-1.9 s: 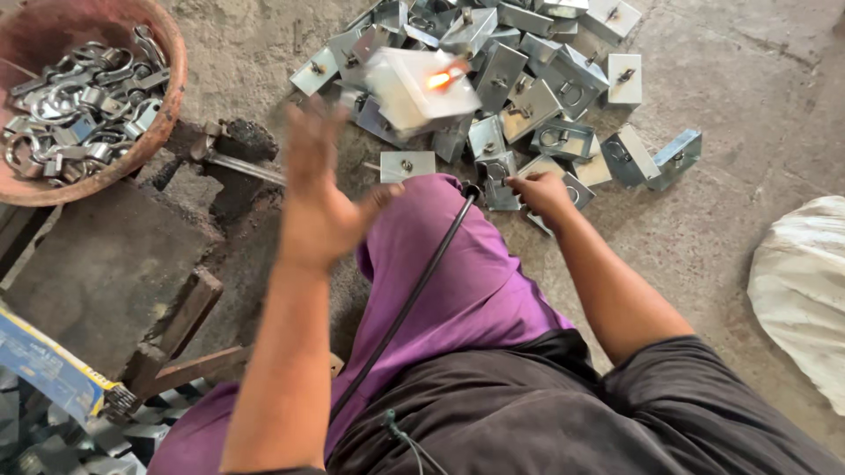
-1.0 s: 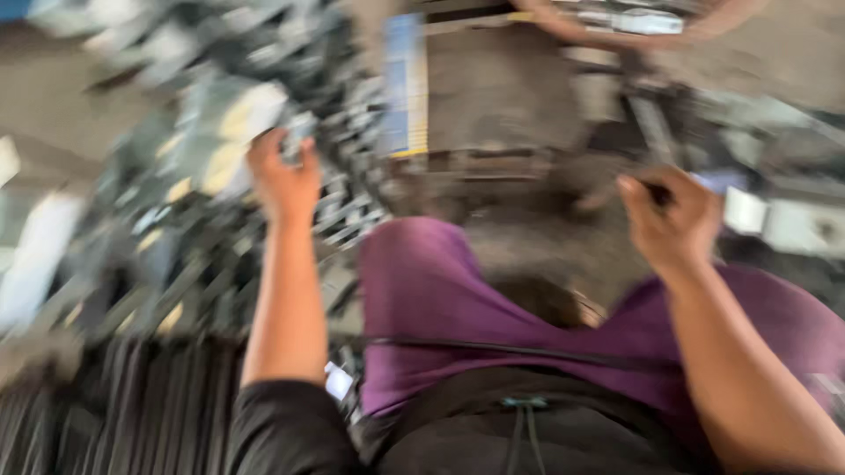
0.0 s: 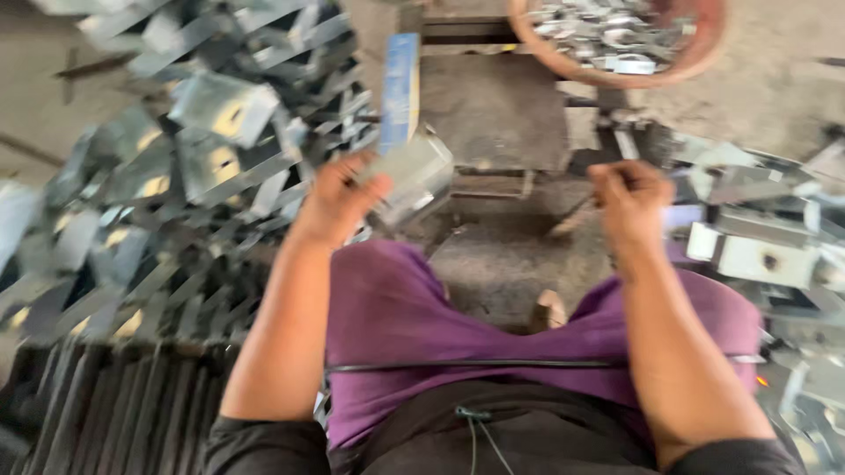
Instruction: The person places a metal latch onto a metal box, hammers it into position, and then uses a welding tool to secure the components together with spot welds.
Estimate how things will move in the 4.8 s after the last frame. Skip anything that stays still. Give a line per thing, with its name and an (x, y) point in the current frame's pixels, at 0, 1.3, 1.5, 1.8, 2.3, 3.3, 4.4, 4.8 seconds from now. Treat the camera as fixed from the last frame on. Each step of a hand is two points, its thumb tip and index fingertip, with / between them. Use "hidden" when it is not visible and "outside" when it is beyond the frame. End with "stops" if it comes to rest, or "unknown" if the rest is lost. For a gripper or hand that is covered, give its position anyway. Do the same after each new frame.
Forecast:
slotted galvanized metal box: (409, 178) (452, 171) (449, 173) (468, 204) (468, 204) (481, 190) (478, 195) (464, 134)
metal ring latch: hidden (564, 64) (565, 55) (575, 87) (470, 149) (476, 158) (473, 169) (466, 125)
steel-handled hammer: (623, 139) (623, 139) (623, 139) (623, 139) (623, 139) hidden (616, 149) (617, 158)
left hand: (387, 182)/(393, 165) (586, 96)/(575, 86) (571, 100)/(560, 84) (576, 82)/(574, 77) (474, 126)/(468, 128) (476, 136)/(474, 135) (463, 152)/(460, 143) (459, 191)/(461, 174)
right hand: (603, 173)/(597, 179) (534, 211)/(536, 210) (541, 207)/(547, 214) (592, 173)/(592, 176) (592, 189)/(595, 180) (763, 174)/(763, 158) (613, 200)/(614, 199) (621, 210)/(629, 182)

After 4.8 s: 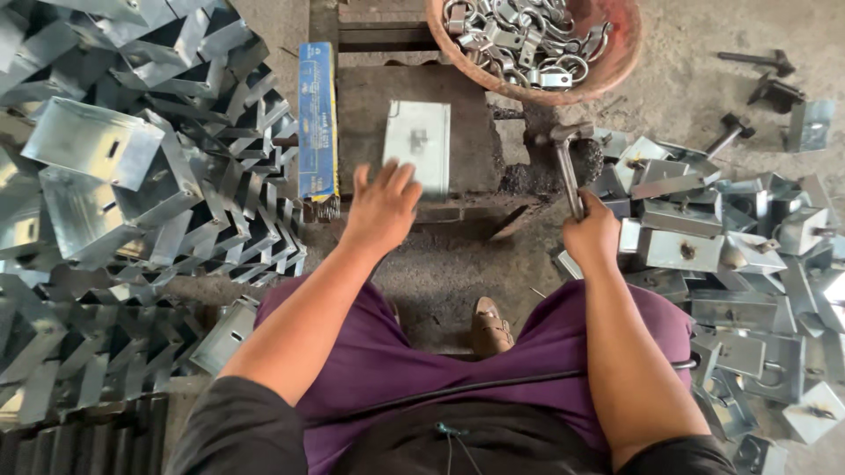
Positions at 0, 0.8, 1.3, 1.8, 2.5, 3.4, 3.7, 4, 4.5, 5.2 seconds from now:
steel-handled hammer: (569, 169) (545, 165) stops
welding electrode holder with cable: hidden hidden (752, 345) (639, 238) (552, 227) (545, 229) stops
left hand: (416, 206)/(417, 189) (415, 132)/(412, 123) (406, 122)/(405, 109) (405, 127)/(407, 120) stops
right hand: (574, 215)/(581, 187) (684, 278)/(713, 266) (750, 318)/(723, 318) (651, 213)/(659, 208) (518, 232)/(553, 214) (509, 239)/(545, 216) (508, 241)/(542, 219) stops

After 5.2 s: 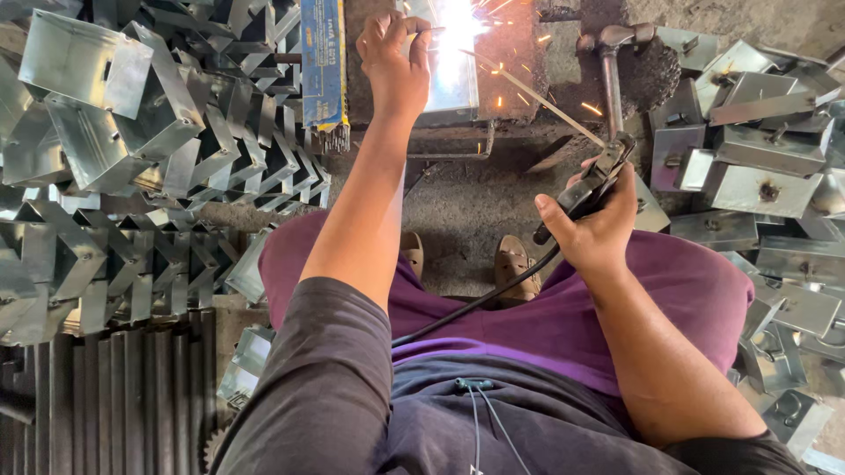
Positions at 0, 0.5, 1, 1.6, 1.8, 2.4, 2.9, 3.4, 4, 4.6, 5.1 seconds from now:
slotted galvanized metal box: (442, 55) (444, 55) (443, 57) (440, 60) (441, 60) (444, 58) (429, 53) (439, 52) (453, 67) (454, 74) (448, 75)
metal ring latch: hidden hidden hidden (438, 47) (439, 47) (436, 46) (433, 44) (441, 38) (451, 40) (456, 68) (450, 70)
welding electrode holder with cable: (589, 187) (587, 188) (584, 186) (588, 185) (586, 186) (583, 183) (617, 180) (638, 190) (706, 183) (668, 193) (638, 165)
left hand: (425, 36)/(424, 29) (421, 36)/(421, 24) (420, 38)/(421, 31) (422, 40)/(419, 33) (422, 40)/(420, 33) (422, 38)/(420, 34) (387, 32)/(378, 23) (488, 111)/(406, 73) (408, 135)/(482, 142) (406, 126)/(397, 22) (394, 136)/(379, 47)
right hand: (542, 198)/(587, 171) (541, 201)/(586, 169) (535, 200)/(581, 167) (543, 191)/(588, 165) (540, 190)/(585, 167) (536, 191)/(582, 163) (647, 156)/(635, 141) (671, 162)/(650, 159) (754, 167)/(727, 155) (659, 175)/(683, 152) (603, 175)/(633, 140)

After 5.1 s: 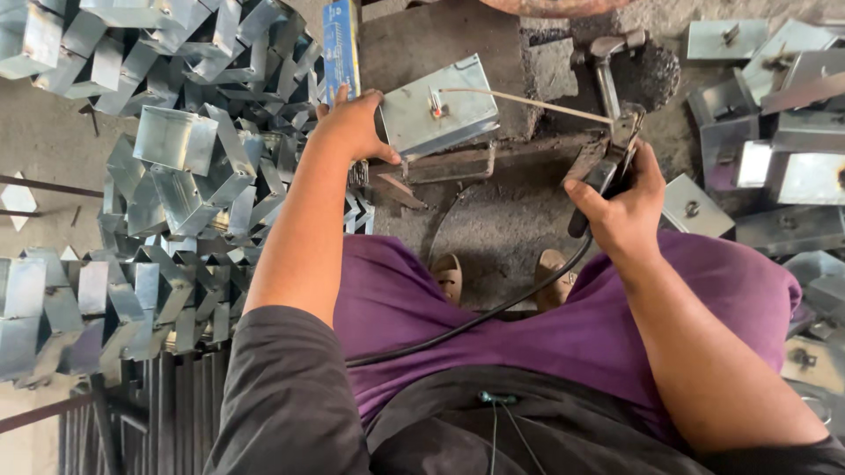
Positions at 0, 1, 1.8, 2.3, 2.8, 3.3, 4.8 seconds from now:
welding electrode holder with cable: (607, 169) (605, 168) (603, 169) (601, 168) (631, 188) (407, 284) (393, 263)
left hand: (395, 167)/(379, 94) (393, 163)/(378, 89) (394, 161)/(380, 88) (396, 161)/(381, 88) (488, 222)/(465, 178) unknown
right hand: (570, 182)/(603, 145) (575, 180)/(598, 152) (571, 185)/(597, 154) (571, 184)/(596, 154) (632, 175)/(653, 141) (432, 297)/(426, 255) (413, 280)/(413, 232)

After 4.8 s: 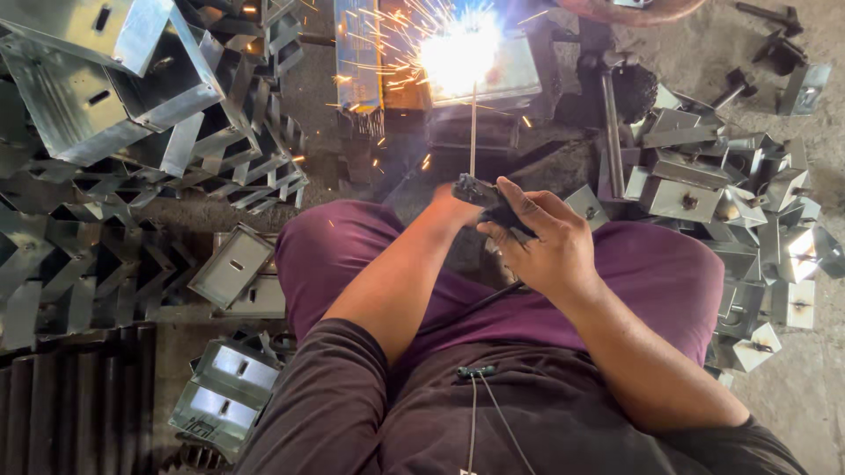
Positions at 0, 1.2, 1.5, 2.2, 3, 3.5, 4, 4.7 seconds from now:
slotted galvanized metal box: (481, 69) (481, 69) (481, 69) (465, 71) (710, 287) hidden hidden hidden
slotted galvanized metal box: (86, 24) (86, 24) (86, 24) (86, 24) (86, 24) (86, 24) (46, 34) (375, 48)
metal ring latch: (474, 64) (474, 64) (474, 64) (475, 65) (710, 289) hidden hidden hidden
welding electrode holder with cable: (495, 205) (521, 193) (689, 195) (699, 311) (690, 311) stops
right hand: (479, 231)/(500, 178) (510, 208)/(544, 162) (719, 176)/(698, 159) (674, 309)/(663, 314) (684, 334)/(677, 338) (690, 231)/(694, 222) (615, 175)/(617, 170) (625, 129)/(650, 100)

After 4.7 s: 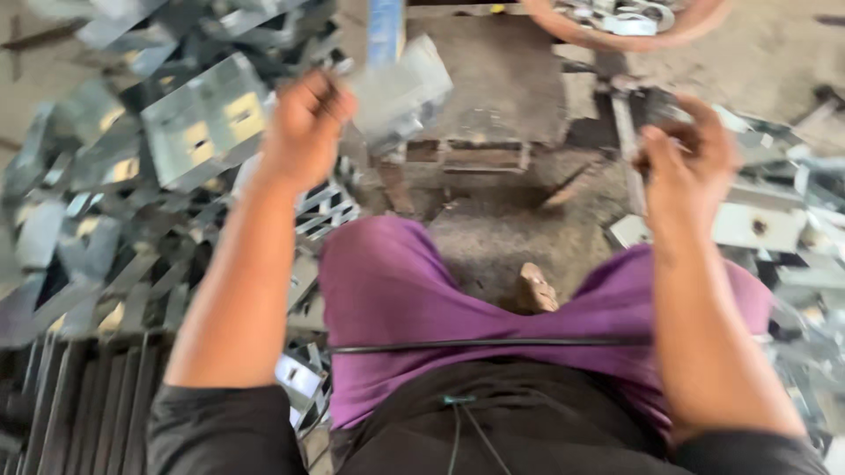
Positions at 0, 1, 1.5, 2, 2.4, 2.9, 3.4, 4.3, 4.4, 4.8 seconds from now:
slotted galvanized metal box: (393, 95) (516, 181) (496, 170) (496, 170) (486, 165) (489, 167) (491, 163) (485, 167) stops
metal ring latch: hidden (605, 51) (599, 51) (529, 155) (479, 144) (486, 146) (490, 142) (482, 150) stops
steel-handled hammer: (623, 132) (623, 132) (623, 132) (623, 132) (613, 133) (624, 123) (561, 203) (558, 196) (578, 206) (534, 209)
left hand: (351, 98)/(350, 97) (627, 87)/(604, 70) (603, 53)/(581, 65) (527, 119)/(526, 131) (480, 122)/(475, 116) (476, 127)/(466, 117) (472, 125)/(469, 116) (470, 129)/(466, 115) stops
right hand: (650, 138)/(674, 108) (530, 200)/(532, 185) (593, 155)/(635, 122) (549, 190)/(562, 167) (609, 165)/(626, 146) (615, 168)/(617, 179) (581, 239)/(575, 239) (575, 233)/(584, 232) (588, 234)/(602, 223) (558, 235)/(574, 239)

